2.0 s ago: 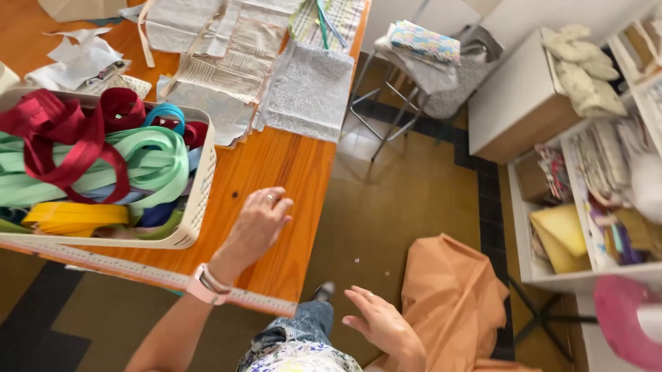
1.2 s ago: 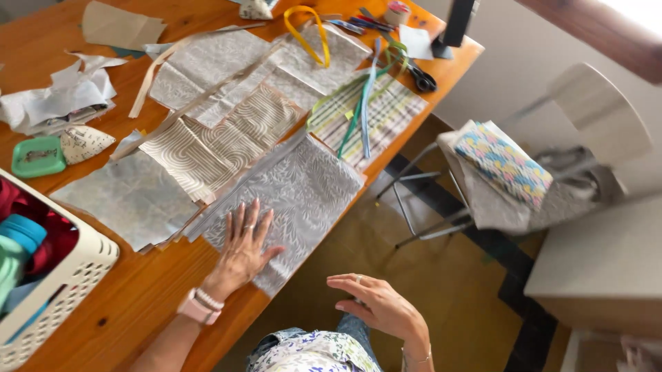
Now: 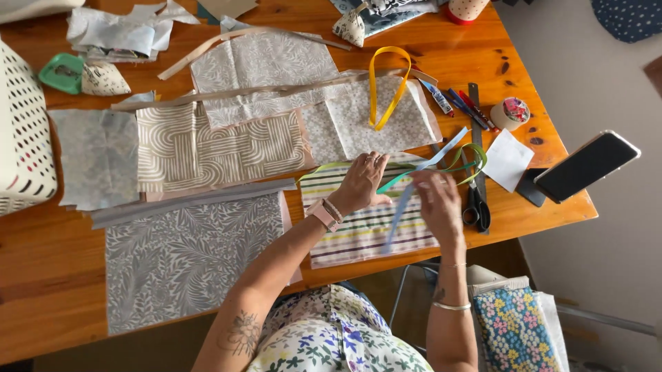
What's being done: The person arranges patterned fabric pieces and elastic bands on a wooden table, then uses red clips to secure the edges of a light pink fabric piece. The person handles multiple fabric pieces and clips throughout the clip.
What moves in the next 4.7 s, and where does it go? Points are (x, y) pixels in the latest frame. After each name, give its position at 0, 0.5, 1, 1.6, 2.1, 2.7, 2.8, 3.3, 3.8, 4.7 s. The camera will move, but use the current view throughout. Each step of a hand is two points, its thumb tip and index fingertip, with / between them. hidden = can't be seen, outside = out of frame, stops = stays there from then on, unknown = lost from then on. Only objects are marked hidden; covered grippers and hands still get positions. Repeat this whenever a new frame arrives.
lime and teal zipper tapes: (401, 176) (400, 193) (330, 201) (336, 199) (346, 205) (358, 191) (345, 184) (265, 222) (191, 214) (333, 187)
light blue zipper tape: (416, 176) (393, 145) (343, 174) (349, 160) (367, 152) stops
left hand: (390, 205)/(388, 155) (387, 200)/(396, 190) (323, 199)/(322, 185) (319, 209)/(322, 183) (327, 216)/(323, 205) (319, 205)/(340, 192) (320, 204)/(346, 160) (198, 210)/(253, 203) (147, 166)/(164, 166) (320, 194)/(305, 193)
right hand: (415, 182)/(411, 185) (422, 145)/(419, 142) (349, 178)/(348, 174) (425, 174)/(419, 162) (417, 175)/(419, 157) (389, 187)/(369, 165) (355, 191)/(336, 190) (293, 269)/(279, 228) (272, 249)/(258, 221) (346, 182)/(353, 182)

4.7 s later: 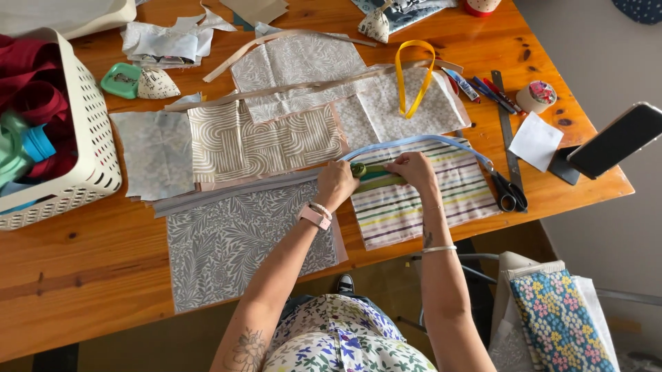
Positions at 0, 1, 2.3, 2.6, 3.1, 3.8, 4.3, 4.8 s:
cream perforated basket of zipper tapes: (52, 129) (52, 129) outside outside outside outside outside outside
cream plastic lid: (67, 16) (67, 16) (67, 16) (67, 16) (67, 16) (67, 16) (69, 10) outside
lime and teal zipper tapes: (372, 174) (367, 183) (11, 143) (11, 140) outside stops
left hand: (361, 180)/(346, 181) (366, 184)/(361, 181) (32, 154)/(28, 145) (21, 158)/(23, 144) outside outside outside outside
right hand: (385, 168)/(391, 168) (394, 185)/(393, 173) (67, 138)/(71, 113) (74, 133)/(87, 129) (78, 159)/(79, 138) outside outside outside

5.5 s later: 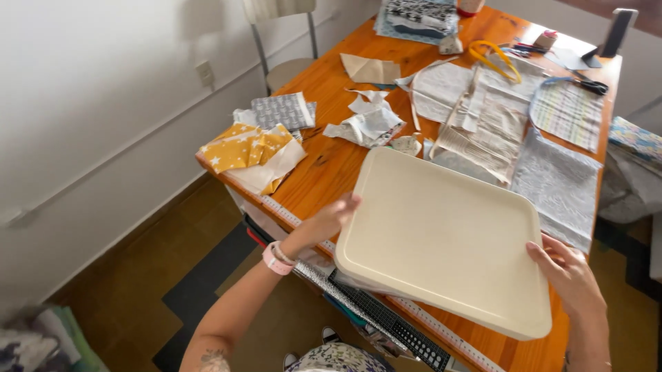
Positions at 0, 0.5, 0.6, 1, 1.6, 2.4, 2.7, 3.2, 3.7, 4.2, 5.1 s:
cream perforated basket of zipper tapes: (440, 258) (394, 231) (348, 238) (168, 359) outside outside outside hidden hidden hidden hidden
cream plastic lid: (443, 240) (392, 212) (343, 214) (148, 351) outside outside outside hidden hidden hidden hidden
stack of pale blue fabric pieces: (460, 165) (460, 165) (460, 165) (460, 165) (460, 165) (460, 165) (460, 165) (460, 165) (460, 165) (433, 175) (406, 213)
left hand: (359, 202)/(355, 197) (332, 202)/(333, 199) (274, 218)/(286, 205) outside outside outside outside outside (574, 290)/(561, 271) (465, 184)/(458, 173) (546, 190)/(542, 181)

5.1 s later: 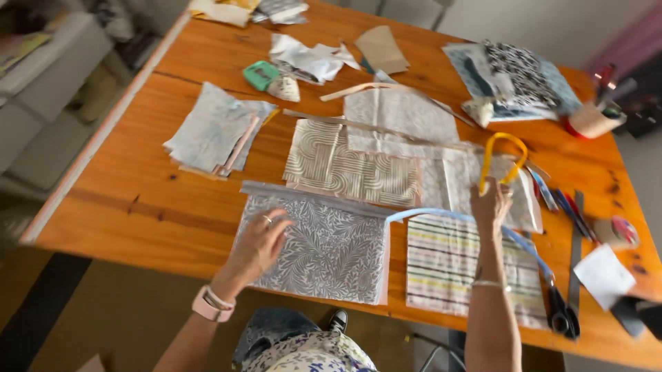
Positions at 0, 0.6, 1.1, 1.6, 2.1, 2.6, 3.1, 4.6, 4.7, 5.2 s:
light blue zipper tape: (471, 219) (471, 219) (471, 219) (471, 219) (471, 219) (470, 231) (471, 231) (454, 221) stops
yellow zipper tape: (503, 160) (490, 162) (248, 57) (248, 119) stops
grey zipper tape: (319, 202) (319, 202) (319, 202) (319, 202) (319, 202) (322, 205) (319, 205) (302, 199) stops
grey leaf-print fabric piece: (316, 250) (316, 250) (316, 250) (316, 250) (315, 258) (301, 253) (301, 252) (287, 249) stops
striped fabric piece: (471, 269) (471, 269) (471, 269) (471, 269) (471, 269) (477, 284) (473, 283) (452, 271) stops
beige arch-print fabric piece: (352, 165) (352, 165) (352, 165) (352, 165) (352, 165) (352, 165) (352, 165) (358, 158) (358, 159) (372, 176)
left hand: (283, 234)/(293, 225) (274, 218)/(276, 207) (250, 168)/(240, 152) (254, 164)/(237, 149) (367, 245)/(361, 202) (362, 248)/(363, 207) (377, 246)/(374, 211) (401, 164)/(389, 139) (400, 164)/(389, 139) (395, 159)/(387, 136)
right hand: (474, 185)/(485, 179) (446, 114)/(441, 107) (284, 18)/(281, 12) (279, 175)/(272, 164) (448, 228)/(451, 212) (486, 254)/(491, 237) (487, 252)/(492, 237) (448, 180)/(456, 164) stops

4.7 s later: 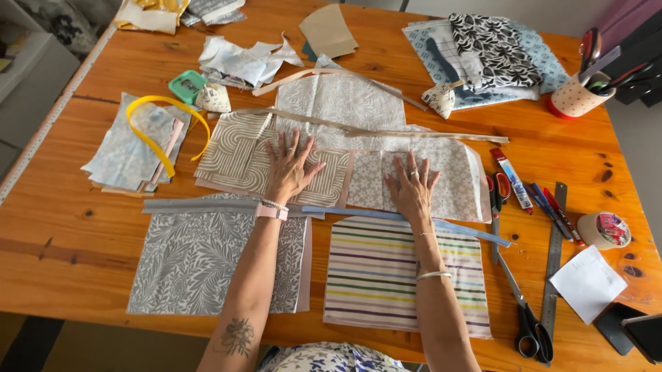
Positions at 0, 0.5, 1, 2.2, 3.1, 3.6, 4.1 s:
grey zipper tape: (233, 208) (233, 208) (233, 208) (233, 208) (231, 222) (235, 229) (233, 228)
beige arch-print fabric piece: (273, 163) (275, 180) stops
pale grey floral fabric piece: (418, 178) (413, 185) (416, 197) stops
left hand: (325, 164)/(312, 137) (306, 161)/(294, 135) (298, 242)/(289, 217) (299, 245)/(299, 229) (314, 235)/(315, 232) (303, 230)/(305, 232) (286, 227)/(288, 235)

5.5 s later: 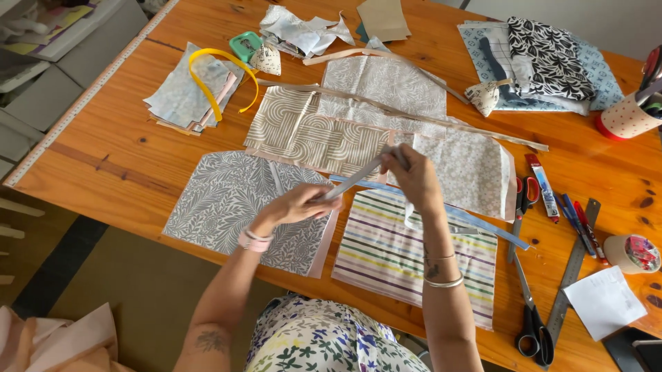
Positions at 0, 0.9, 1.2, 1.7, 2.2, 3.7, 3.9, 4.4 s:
light blue zipper tape: (440, 206) (440, 206) (440, 206) (440, 206) (445, 185) (632, 223) (640, 227) (570, 199)
grey zipper tape: (290, 196) (272, 173) stops
grey zipper tape: (367, 170) (386, 174) (496, 194) (439, 218) (438, 212) (438, 224) stops
left hand: (333, 199)/(334, 199) (326, 189)/(328, 160) (413, 221)/(420, 217) (378, 187)/(376, 181) (405, 182)/(405, 180) (406, 214)/(408, 210) (413, 213)/(416, 212) (433, 221)/(434, 196)
right hand: (381, 160)/(382, 167) (375, 181)/(358, 172) (568, 178)/(529, 157) (504, 238)/(512, 231) (438, 206)/(447, 188) (634, 235)/(645, 216) (630, 234)/(642, 212) (551, 216)/(535, 207)

